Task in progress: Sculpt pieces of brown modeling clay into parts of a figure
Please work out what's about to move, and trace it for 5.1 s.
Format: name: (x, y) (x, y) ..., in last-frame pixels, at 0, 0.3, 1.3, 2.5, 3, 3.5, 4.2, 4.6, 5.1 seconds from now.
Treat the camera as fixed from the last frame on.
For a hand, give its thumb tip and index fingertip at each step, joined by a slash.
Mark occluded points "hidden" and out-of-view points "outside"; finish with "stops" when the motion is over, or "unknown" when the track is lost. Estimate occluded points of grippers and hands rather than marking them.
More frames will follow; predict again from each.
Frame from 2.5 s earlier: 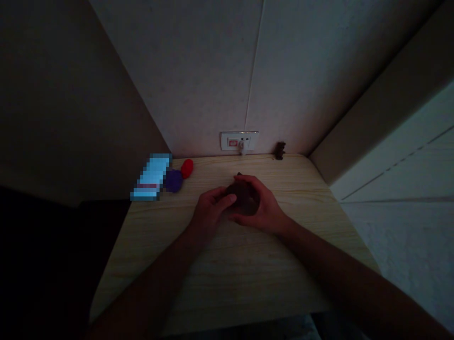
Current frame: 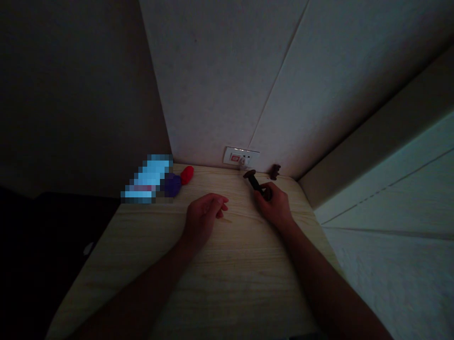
flat brown clay disc: (267, 193) (251, 215) (257, 208) (244, 227) (245, 228) (249, 233) (251, 235) (251, 235) (252, 227)
black stick with brown clay cap: (255, 182) (227, 208) (226, 214) stops
left hand: (222, 197)/(227, 202) (191, 187)/(199, 188) (253, 253)/(247, 260) (250, 230)/(244, 235) (254, 235)/(245, 238) (258, 239)/(247, 241) (258, 241)/(252, 238) (256, 239)/(250, 239) (253, 228)/(252, 227)
right hand: (255, 192)/(257, 190) (239, 218)/(234, 210) (246, 213)/(245, 202) (231, 246)/(231, 217) (234, 249)/(227, 221) (238, 252)/(236, 226) (238, 253)/(238, 230) (238, 258)/(236, 223) (240, 240)/(244, 217)

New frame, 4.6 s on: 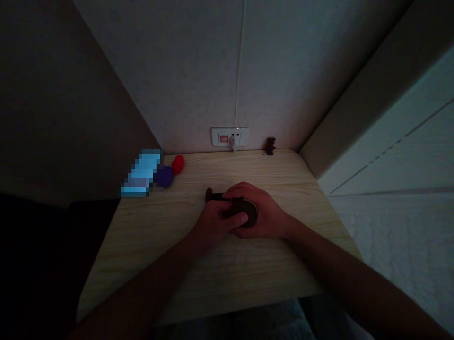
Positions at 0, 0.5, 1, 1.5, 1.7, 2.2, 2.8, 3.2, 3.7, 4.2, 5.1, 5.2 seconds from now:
left hand: (248, 216)/(244, 217) (244, 205)/(246, 204) (245, 209)/(242, 219) (246, 210)/(243, 220) (246, 210)/(246, 216) (240, 202)/(243, 211) (246, 207)/(248, 214) (246, 209)/(250, 210) (248, 210)/(249, 215) (248, 211)/(249, 215) (248, 211)/(245, 217) (248, 212)/(246, 217)
right hand: (231, 235)/(223, 202) (232, 218)/(232, 196) (232, 223)/(225, 205) (231, 225)/(228, 205) (230, 225)/(225, 203) (229, 220)/(227, 199) (231, 222)/(227, 200) (231, 223)/(225, 207) (231, 223)/(228, 210) (231, 223)/(228, 210) (233, 222)/(230, 204) (233, 221)/(230, 201)

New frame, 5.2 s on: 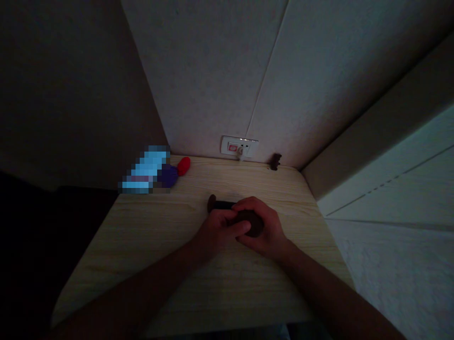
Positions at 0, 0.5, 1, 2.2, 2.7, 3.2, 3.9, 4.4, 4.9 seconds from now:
left hand: (251, 225)/(247, 230) (251, 224)/(247, 230) (252, 226)/(248, 228) (254, 226)/(249, 229) (251, 224)/(248, 225) (249, 222)/(247, 228) (249, 219)/(251, 219) (244, 213)/(249, 210) (245, 215)/(248, 210)
right hand: (235, 233)/(235, 212) (234, 233)/(236, 213) (233, 231)/(238, 213) (234, 231)/(238, 215) (236, 235)/(234, 210) (235, 232)/(232, 213) (235, 233)/(232, 213) (236, 226)/(232, 202) (235, 234)/(230, 208)

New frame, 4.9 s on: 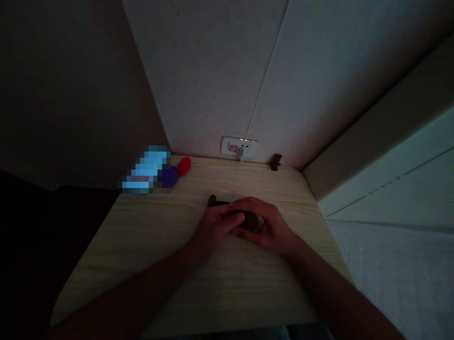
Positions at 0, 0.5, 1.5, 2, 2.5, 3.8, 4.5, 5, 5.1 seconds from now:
left hand: (245, 215)/(249, 210) (244, 215)/(247, 212) (244, 215)/(246, 215) (245, 214)/(247, 215) (245, 215)/(249, 216) (247, 216)/(249, 215) (251, 222)/(250, 217) (251, 220)/(251, 221) (252, 221)/(253, 223)

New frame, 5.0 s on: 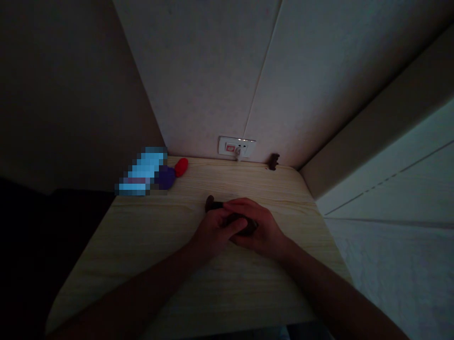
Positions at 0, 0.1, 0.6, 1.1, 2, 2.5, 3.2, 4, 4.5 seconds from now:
right hand: (228, 238)/(223, 207) (230, 239)/(224, 211) (231, 237)/(228, 215) (230, 237)/(225, 217) (231, 231)/(231, 205) (231, 229)/(230, 207) (230, 229)/(230, 202) (230, 229)/(230, 208) (231, 229)/(229, 207)

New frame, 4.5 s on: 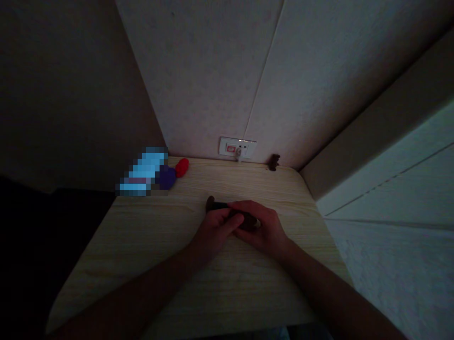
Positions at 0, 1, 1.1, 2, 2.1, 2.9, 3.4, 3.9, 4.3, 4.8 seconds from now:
left hand: (245, 216)/(250, 218) (242, 212)/(247, 209) (241, 212)/(247, 208) (242, 211)/(245, 206) (241, 211)/(245, 206) (244, 214)/(247, 210) (244, 214)/(247, 212) (243, 214)/(247, 212) (244, 215)/(247, 212) (244, 214)/(248, 216)

